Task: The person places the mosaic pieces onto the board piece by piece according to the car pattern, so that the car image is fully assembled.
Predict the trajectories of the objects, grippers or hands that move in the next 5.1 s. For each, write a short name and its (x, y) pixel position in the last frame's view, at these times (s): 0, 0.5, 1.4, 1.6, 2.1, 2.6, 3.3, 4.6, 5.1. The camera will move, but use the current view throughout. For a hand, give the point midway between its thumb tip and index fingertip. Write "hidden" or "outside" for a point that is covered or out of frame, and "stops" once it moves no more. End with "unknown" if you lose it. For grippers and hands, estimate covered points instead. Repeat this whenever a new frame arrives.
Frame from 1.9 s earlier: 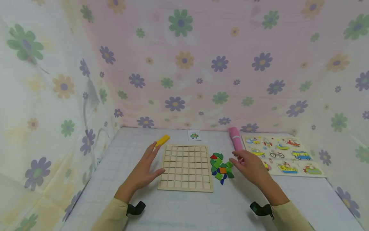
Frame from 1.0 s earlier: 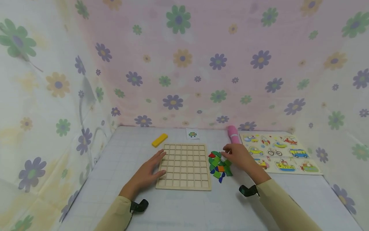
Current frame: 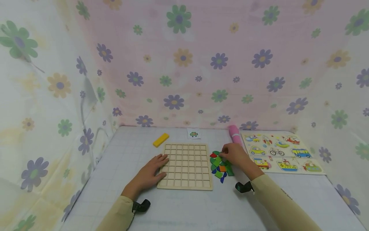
dark green quarter-circle tile: (220, 154) (222, 151) (222, 151) (222, 150) (215, 151) (209, 150) (199, 150) (183, 154) (178, 157)
right hand: (224, 155) (225, 153) (226, 152) (225, 151) (219, 151) (212, 151) (202, 152) (185, 155) (182, 158)

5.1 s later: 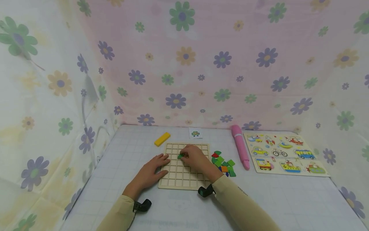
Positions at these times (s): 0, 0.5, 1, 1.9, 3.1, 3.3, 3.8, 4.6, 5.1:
light green square tile: (220, 160) (220, 160) (220, 160) hidden (221, 159) (221, 159) (221, 158) (220, 155) (215, 153)
right hand: (183, 157) (183, 158) (183, 158) (203, 150) (223, 159) (223, 160) (224, 159) (224, 157) (218, 155)

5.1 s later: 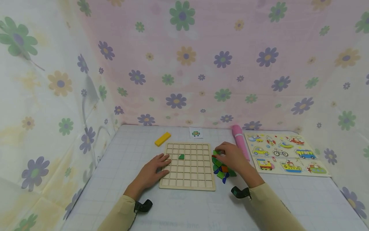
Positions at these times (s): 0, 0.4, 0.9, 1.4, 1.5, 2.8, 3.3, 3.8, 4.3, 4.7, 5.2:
light green square tile: (216, 153) (211, 153) (206, 152) (201, 152) (200, 152) (187, 156) stops
right hand: (219, 155) (214, 154) (210, 153) (204, 153) (203, 153) (190, 157) (190, 158) (190, 158) (190, 158) (191, 156) (202, 151)

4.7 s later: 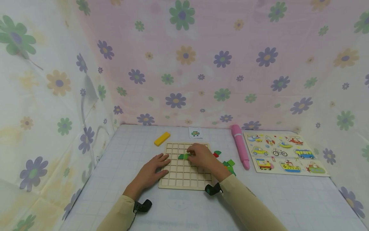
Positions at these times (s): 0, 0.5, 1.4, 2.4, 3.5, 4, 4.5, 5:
dark green quarter-circle tile: (218, 152) (218, 152) (218, 152) (221, 153) (215, 149) (209, 149) (203, 150) (198, 151)
right hand: (190, 156) (202, 151) (220, 151) (223, 154) (217, 150) (211, 150) (205, 151) (200, 152)

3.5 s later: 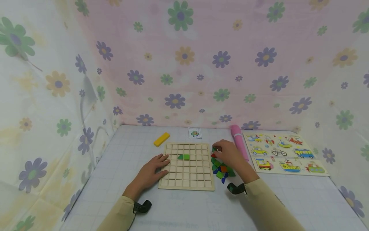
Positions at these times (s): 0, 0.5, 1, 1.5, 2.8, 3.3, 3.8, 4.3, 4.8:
dark green quarter-circle tile: (214, 150) (209, 149) (203, 150) (197, 152) (192, 156) stops
right hand: (217, 150) (211, 150) (205, 151) (199, 153) (194, 157) (194, 158) (195, 157) (202, 154) (211, 153)

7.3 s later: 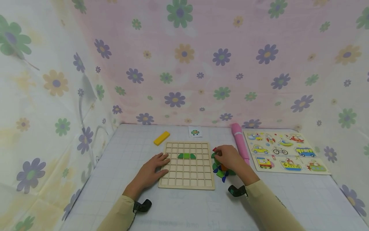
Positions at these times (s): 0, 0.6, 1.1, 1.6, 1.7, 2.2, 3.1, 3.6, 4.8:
dark green mosaic tile: (213, 156) (214, 155) (215, 155) (215, 154) (214, 154) (209, 152) (194, 151) (184, 153) (173, 160)
right hand: (218, 156) (217, 156) (218, 156) (218, 155) (217, 154) (212, 153) (197, 153) (187, 156) (176, 162)

